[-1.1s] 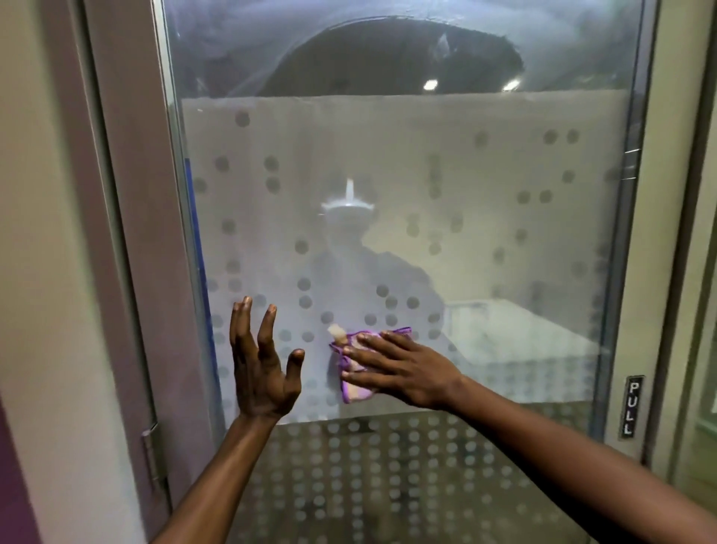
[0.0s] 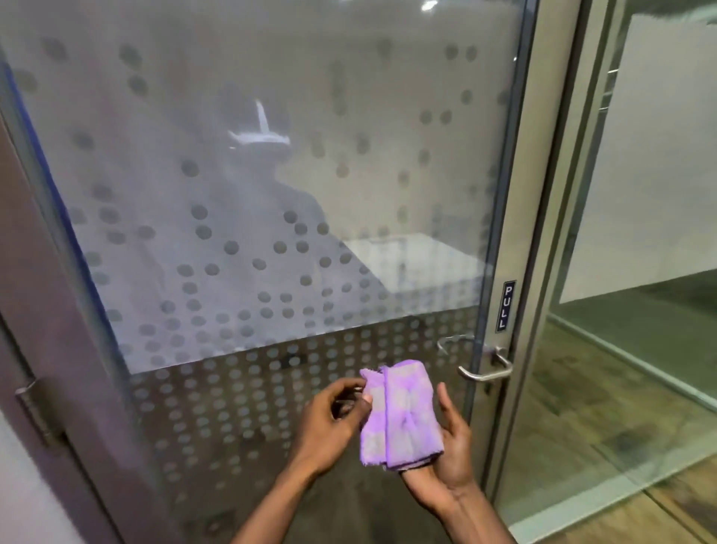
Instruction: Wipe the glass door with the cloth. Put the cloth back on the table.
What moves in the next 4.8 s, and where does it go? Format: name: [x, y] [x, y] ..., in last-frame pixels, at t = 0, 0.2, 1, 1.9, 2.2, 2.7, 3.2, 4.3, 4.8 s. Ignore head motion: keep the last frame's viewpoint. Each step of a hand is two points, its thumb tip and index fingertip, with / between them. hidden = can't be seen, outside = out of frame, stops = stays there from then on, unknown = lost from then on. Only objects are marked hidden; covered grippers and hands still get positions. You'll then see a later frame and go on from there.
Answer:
purple cloth: [400, 415] [425, 454] outside hidden hidden hidden hidden hidden hidden
left hand: [374, 400]/[372, 389] [407, 450]/[397, 423] outside unknown
right hand: [433, 384]/[386, 382] [437, 442]/[404, 425] outside unknown

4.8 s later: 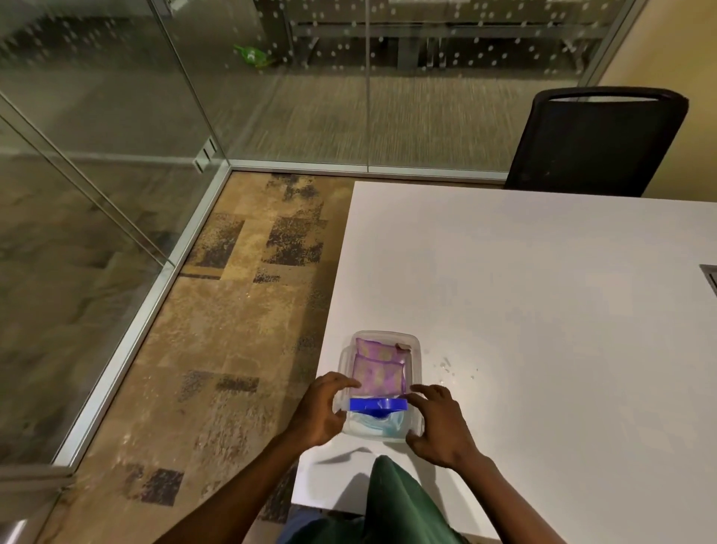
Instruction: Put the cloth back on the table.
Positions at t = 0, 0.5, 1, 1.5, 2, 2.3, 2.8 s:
clear plastic container: [381, 385] [382, 383] [418, 374] [429, 372] stops
spray bottle with blue nozzle: [378, 415] [378, 412] [420, 405] [435, 395] [430, 394] stops
left hand: [348, 416]/[362, 388] [375, 428]/[354, 399] [421, 403]/[395, 370] [436, 402]/[415, 357] [430, 392]/[403, 350] [430, 398]/[401, 351] [421, 406]/[400, 364]
right hand: [407, 435]/[399, 397] [382, 426]/[389, 391] [421, 409]/[426, 384] [436, 404]/[441, 382] [432, 406]/[440, 378] [433, 405]/[437, 379] [429, 412]/[441, 378]

